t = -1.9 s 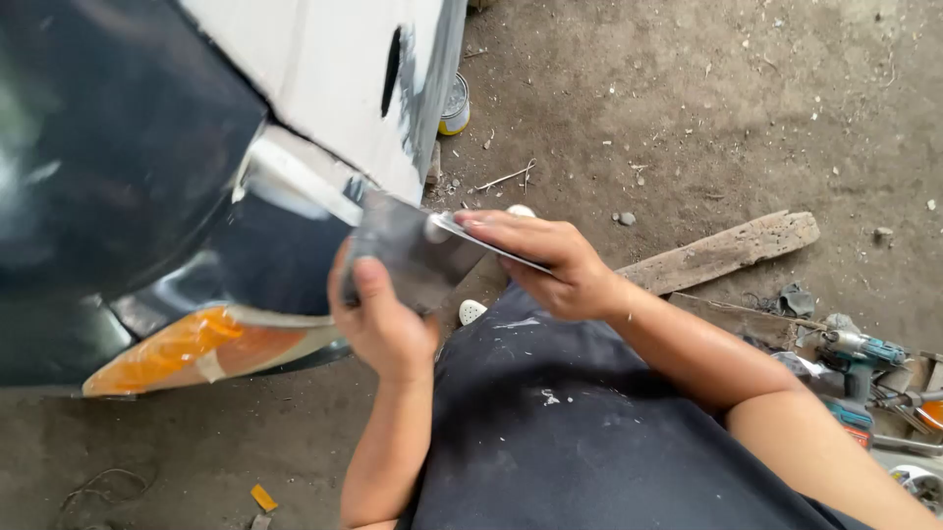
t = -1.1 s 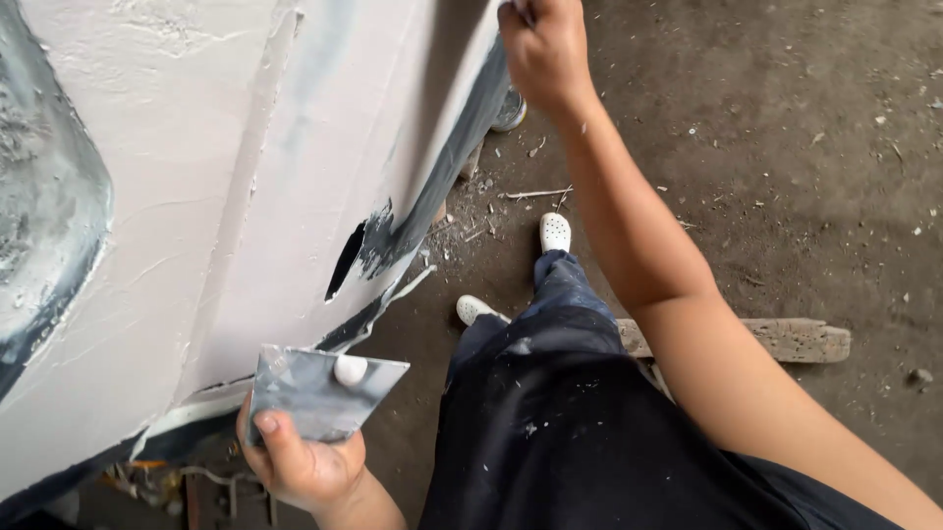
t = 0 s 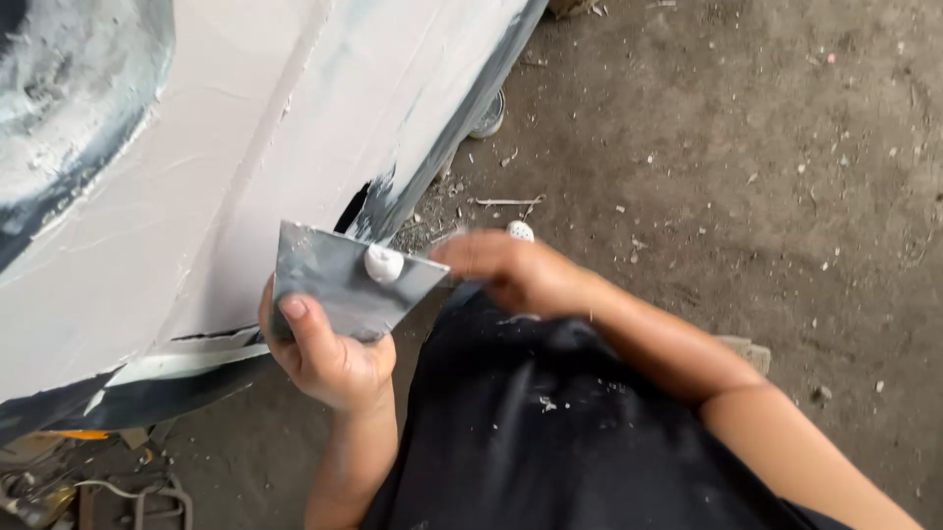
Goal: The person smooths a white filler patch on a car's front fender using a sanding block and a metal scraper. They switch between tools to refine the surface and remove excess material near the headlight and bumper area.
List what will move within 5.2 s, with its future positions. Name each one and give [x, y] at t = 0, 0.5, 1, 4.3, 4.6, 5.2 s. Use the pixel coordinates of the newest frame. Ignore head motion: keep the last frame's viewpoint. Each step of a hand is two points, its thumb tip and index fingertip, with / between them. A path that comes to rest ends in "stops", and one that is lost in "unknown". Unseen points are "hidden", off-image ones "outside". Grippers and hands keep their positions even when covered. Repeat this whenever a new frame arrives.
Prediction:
small metal scraper: [348, 281] [385, 256] [361, 274] [512, 156] [489, 142] [389, 227]
large metal scraper: [452, 265] [453, 268] hidden hidden [497, 48] [473, 71]
left hand: [297, 297]/[296, 264] [362, 272]/[359, 240] [331, 290]/[320, 264] [476, 149]/[476, 119] [460, 136]/[453, 106] [360, 241]/[349, 206]
right hand: [500, 264]/[445, 239] [488, 298]/[429, 279] outside unknown

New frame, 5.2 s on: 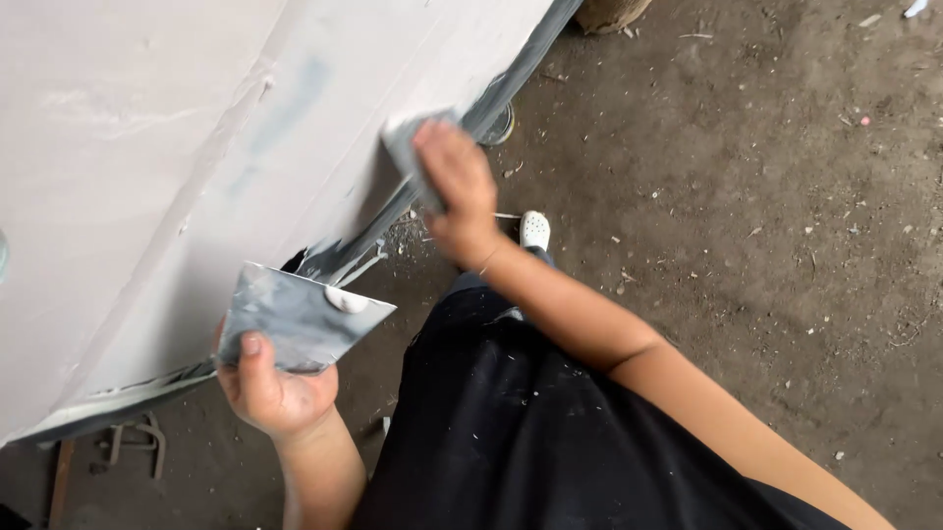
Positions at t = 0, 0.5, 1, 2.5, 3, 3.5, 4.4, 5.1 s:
small metal scraper: [295, 319] [395, 263] [507, 155] [487, 172] [448, 215] outside outside outside
large metal scraper: [421, 155] [458, 270] [555, 180] hidden outside outside outside hidden
left hand: [259, 336]/[257, 296] [358, 266]/[367, 241] [495, 169]/[500, 139] [487, 171]/[477, 164] [444, 205]/[427, 208] outside outside outside
right hand: [443, 173]/[425, 131] [468, 279]/[436, 248] [563, 234]/[526, 195] outside outside outside outside unknown

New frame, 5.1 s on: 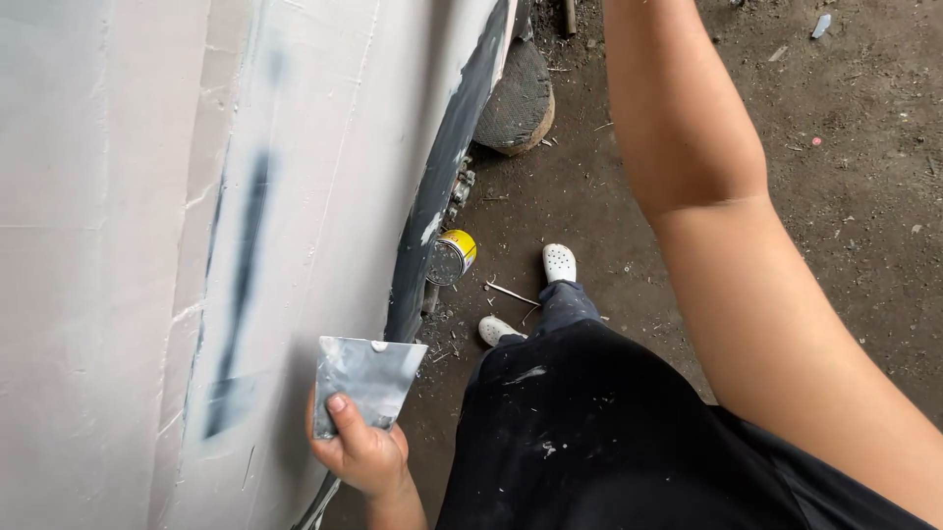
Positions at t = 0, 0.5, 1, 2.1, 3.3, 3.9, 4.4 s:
small metal scraper: [364, 381] [370, 383] [358, 437] [344, 463] [448, 309] [465, 291] [461, 294]
large metal scraper: hidden hidden [377, 213] [384, 456] [452, 81] [476, 36] outside
left hand: [335, 396]/[346, 380] [338, 396]/[351, 372] [326, 455]/[333, 415] [336, 480]/[332, 448] [431, 316]/[429, 300] [448, 299]/[448, 285] [445, 303]/[446, 288]

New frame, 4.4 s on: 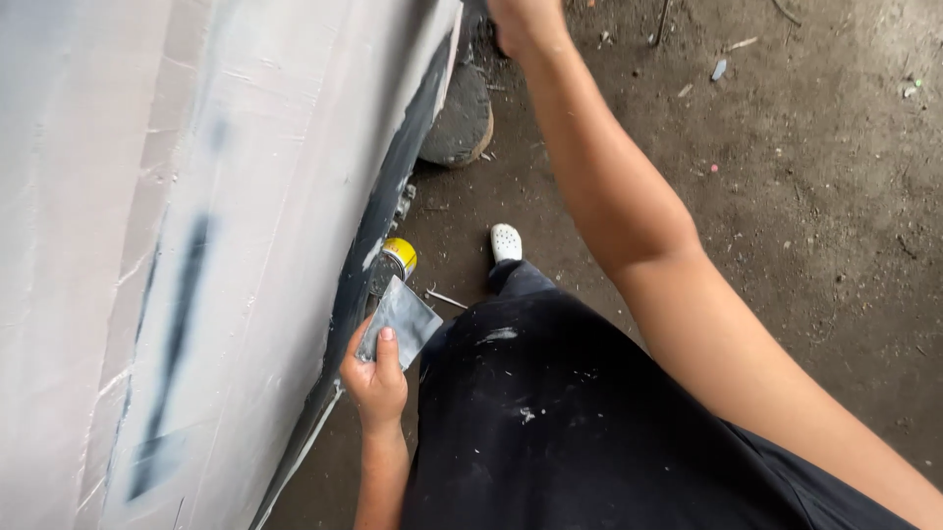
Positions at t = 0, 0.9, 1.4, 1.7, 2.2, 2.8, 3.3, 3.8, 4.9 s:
small metal scraper: [401, 322] [406, 237] [407, 214] [441, 155] [433, 108] [452, 99] [452, 122] outside [570, 96]
large metal scraper: [474, 7] [488, 16] [500, 168] [481, 188] outside outside outside hidden outside
left hand: [386, 332]/[386, 316] [378, 236]/[380, 216] [382, 216]/[385, 189] [425, 166]/[421, 141] [413, 107]/[399, 97] [429, 107]/[423, 86] [430, 129]/[432, 117] outside [519, 58]/[552, 61]
right hand: outside [520, 37]/[513, 20] [512, 208]/[481, 172] [510, 227]/[462, 200] outside outside outside [604, 25]/outside outside

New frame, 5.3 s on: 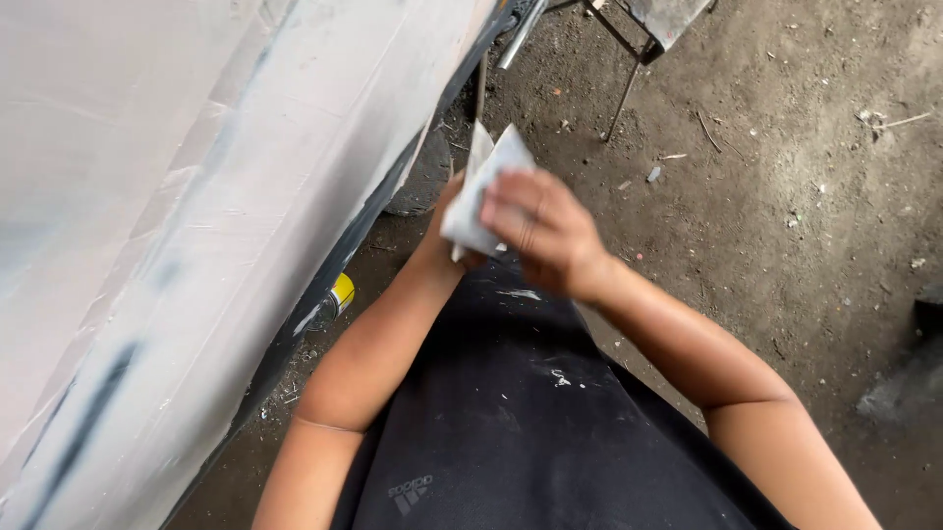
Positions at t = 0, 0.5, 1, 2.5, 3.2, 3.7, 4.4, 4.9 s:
small metal scraper: [477, 152] [488, 244] [520, 175] [516, 187] [500, 158] [434, 180] [366, 233] [391, 226]
large metal scraper: [486, 194] [532, 207] [645, 94] [567, 172] [590, 177] [489, 168] [426, 9] [421, 17]
left hand: [486, 159]/[512, 167] [500, 162]/[534, 184] [479, 163]/[500, 155] [495, 172]/[496, 154] [492, 153]/[492, 130] [424, 191]/[414, 162] [348, 239]/[335, 223] [375, 231]/[360, 212]
right hand: [503, 230]/[486, 217] [557, 194]/[556, 132] [641, 131]/[644, 76] [616, 191]/[563, 141] [570, 208]/[589, 143] [497, 212]/[471, 171] [442, 39]/outside [443, 44]/outside

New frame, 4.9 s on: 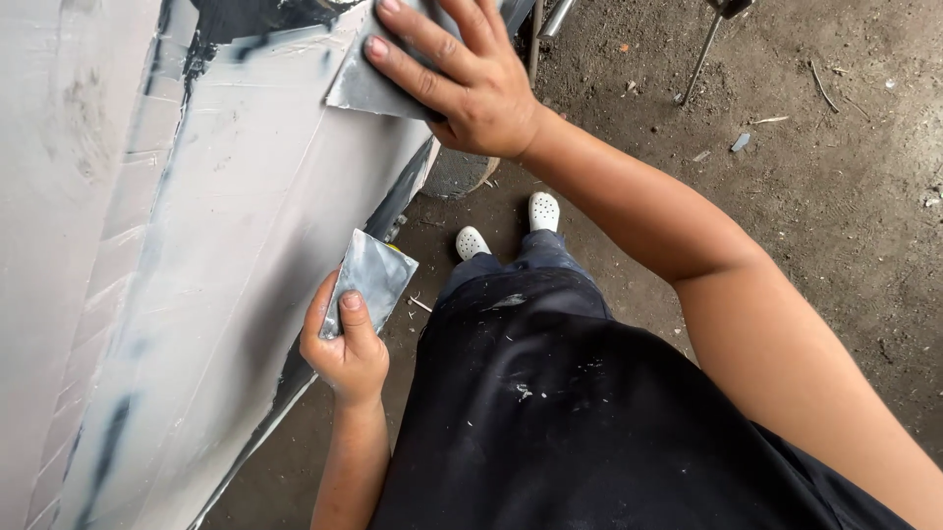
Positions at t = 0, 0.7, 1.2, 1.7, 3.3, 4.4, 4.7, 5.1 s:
small metal scraper: [370, 281] [372, 291] [378, 288] [380, 253] [382, 259] [408, 262] stops
large metal scraper: [390, 66] [411, 92] [402, 62] [452, 150] [434, 103] [460, 132] [465, 137] [448, 78]
left hand: [351, 290]/[341, 266] [353, 302]/[345, 279] [363, 302]/[357, 277] [355, 263]/[354, 239] [360, 268]/[358, 245] [385, 271]/[385, 246] [391, 270]/[389, 245] [370, 277]/[380, 237]
right hand: [423, 86]/[373, 48] [431, 125]/[389, 83] [442, 83]/[411, 27] [477, 189]/[439, 142] [463, 80]/[460, 77] unknown

